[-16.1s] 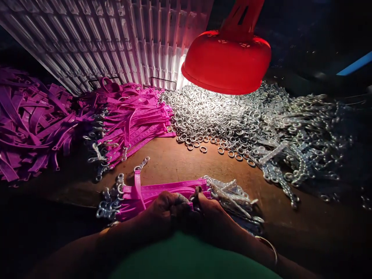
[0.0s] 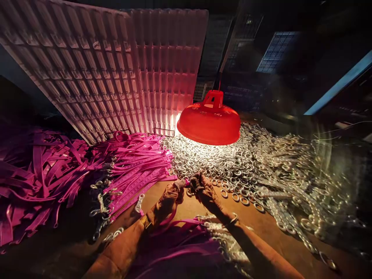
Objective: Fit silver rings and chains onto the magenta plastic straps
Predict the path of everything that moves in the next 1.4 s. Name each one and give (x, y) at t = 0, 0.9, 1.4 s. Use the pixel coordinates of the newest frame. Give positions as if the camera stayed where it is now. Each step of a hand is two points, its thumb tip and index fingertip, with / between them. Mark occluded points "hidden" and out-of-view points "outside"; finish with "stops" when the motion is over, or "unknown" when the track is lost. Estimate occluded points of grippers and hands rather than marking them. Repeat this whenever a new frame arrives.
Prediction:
magenta strap with silver clasp: (169, 218) (160, 220) (136, 250)
left hand: (184, 181)/(182, 191) (188, 189)/(184, 197) (203, 261)/outside
right hand: (192, 180)/(189, 180) (186, 191)/(186, 188) (199, 278)/(200, 274)

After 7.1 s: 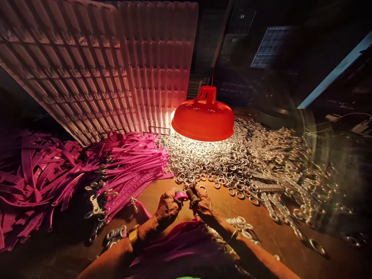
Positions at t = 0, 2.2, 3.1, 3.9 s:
magenta strap with silver clasp: (149, 215) (172, 229) (160, 235) (142, 275)
left hand: (181, 201)/(186, 199) (185, 195)/(182, 200) unknown
right hand: (186, 194)/(184, 194) (186, 193)/(184, 188) (184, 201)/(185, 199) outside

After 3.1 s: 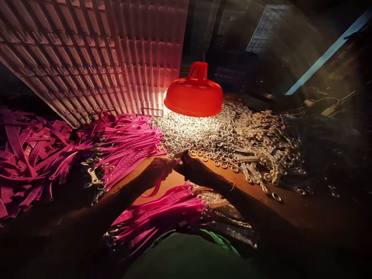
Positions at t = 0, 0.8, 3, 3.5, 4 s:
magenta strap with silver clasp: (155, 191) (141, 216) hidden hidden hidden
magenta strap with silver clasp: hidden hidden (134, 142) (150, 141) (167, 162)
right hand: (175, 165)/(176, 164) (182, 225)/(183, 221) unknown

